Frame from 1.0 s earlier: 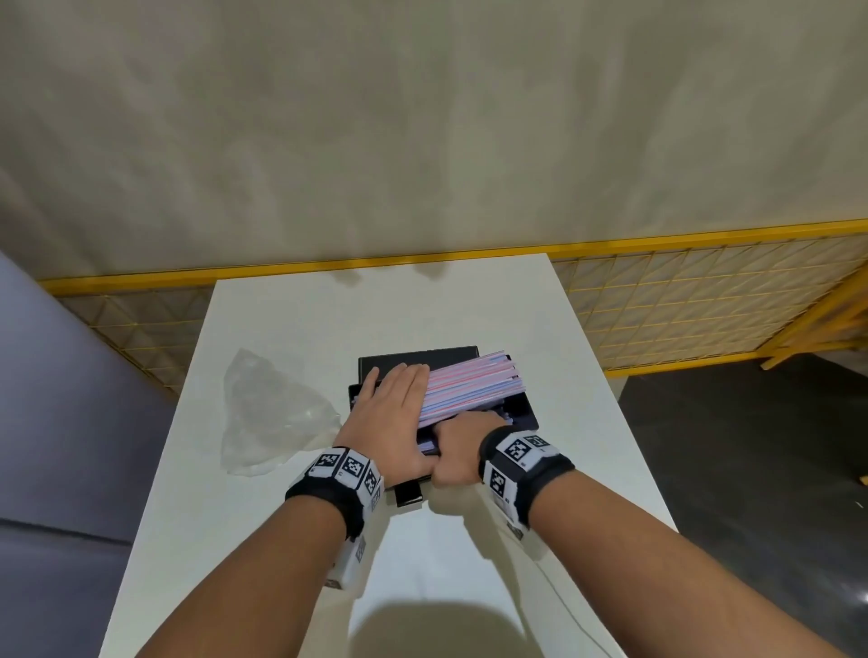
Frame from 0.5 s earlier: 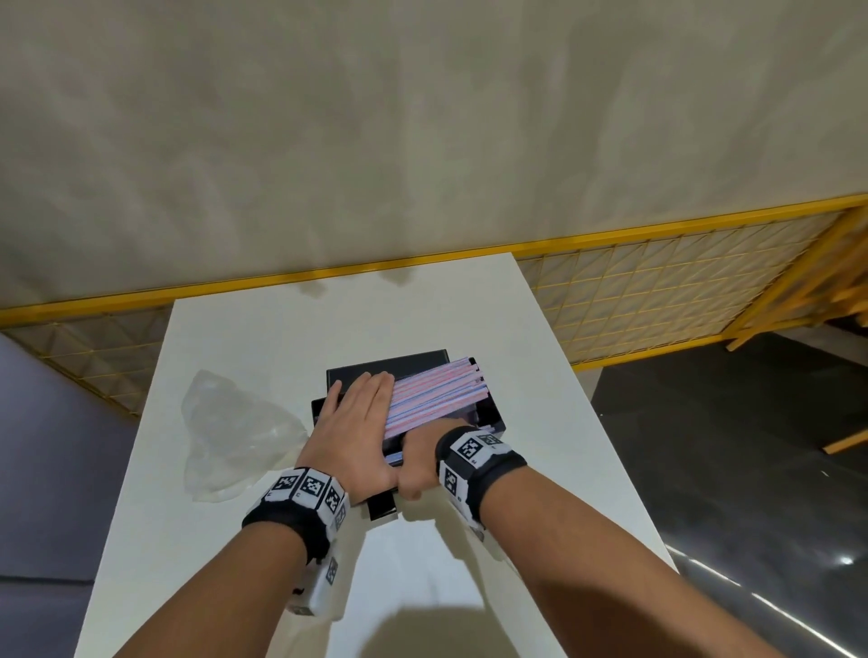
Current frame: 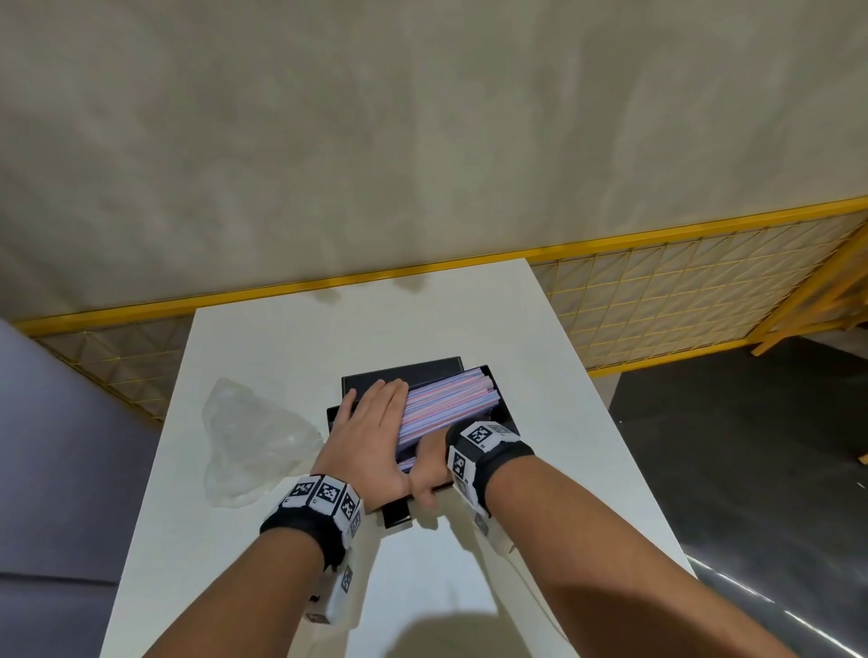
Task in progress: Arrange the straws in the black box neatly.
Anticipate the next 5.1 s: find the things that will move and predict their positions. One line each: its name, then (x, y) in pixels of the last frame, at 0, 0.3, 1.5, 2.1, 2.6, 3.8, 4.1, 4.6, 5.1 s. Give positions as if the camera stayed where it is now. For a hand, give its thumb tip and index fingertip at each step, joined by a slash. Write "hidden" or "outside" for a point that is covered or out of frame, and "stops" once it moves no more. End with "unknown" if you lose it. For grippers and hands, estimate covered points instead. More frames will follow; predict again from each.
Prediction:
bundle of pink and blue striped straws: (433, 404) (432, 408) (413, 437) (415, 439) (425, 437) (408, 470) (404, 505) (417, 467) (406, 441)
black box: (423, 434) (423, 434) (418, 446) (418, 451) (431, 463) (409, 494) (406, 525) (420, 486) (411, 456)
left hand: (424, 455)/(403, 385) (424, 461)/(403, 383) (367, 491)/(313, 399) (348, 466)/(323, 429) (327, 403)/(374, 411) (284, 436)/(362, 461) (288, 485)/(352, 482) (339, 506)/(358, 462) (327, 476)/(340, 433)
right hand: (436, 498)/(440, 483) (434, 501)/(439, 487) (419, 488)/(415, 447) (465, 408)/(489, 397) (508, 389)/(470, 424) (495, 424)/(455, 445) (507, 463)/(468, 468) (512, 466)/(481, 441) (496, 438)/(468, 413)

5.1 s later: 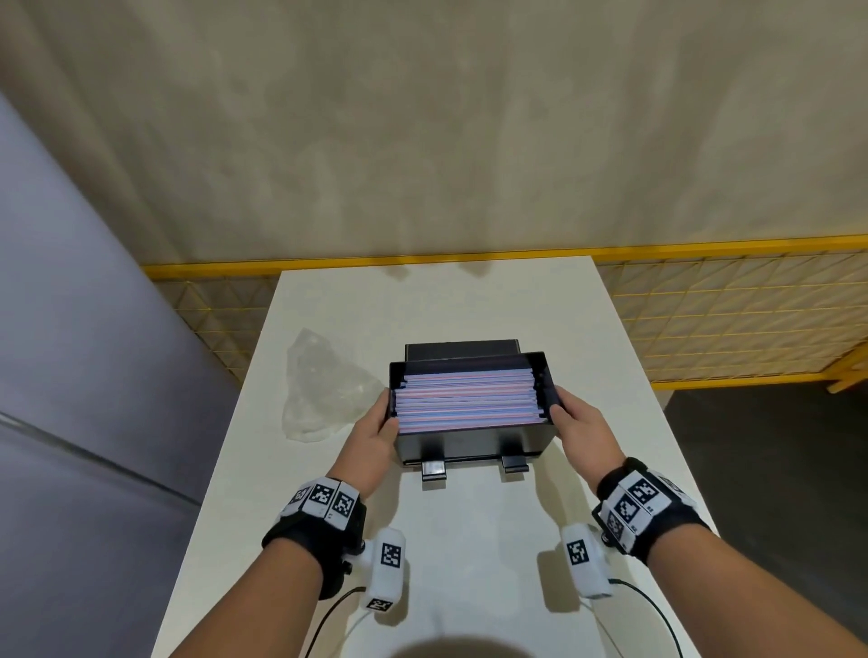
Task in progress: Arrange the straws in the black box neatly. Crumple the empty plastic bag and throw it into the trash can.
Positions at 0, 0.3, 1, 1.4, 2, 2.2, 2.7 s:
bundle of pink and blue striped straws: (468, 400) (474, 394) (480, 387) stops
black box: (473, 411) (480, 404) (479, 397) (477, 390) stops
clear plastic bag: (324, 389) (324, 389) (324, 389) (324, 389) (346, 469) (332, 492) (272, 462)
left hand: (396, 418)/(411, 383) (420, 404)/(419, 377) (384, 373)/(417, 375) (369, 366)/(378, 363) (341, 498)/(329, 515) (320, 522)/(316, 517) (340, 532)/(337, 466)
right hand: (554, 407)/(530, 381) (563, 406)/(538, 386) (559, 396)/(534, 375) (556, 393)/(532, 371) (522, 400)/(518, 375) (414, 470)/(409, 434) (275, 454)/(242, 469)

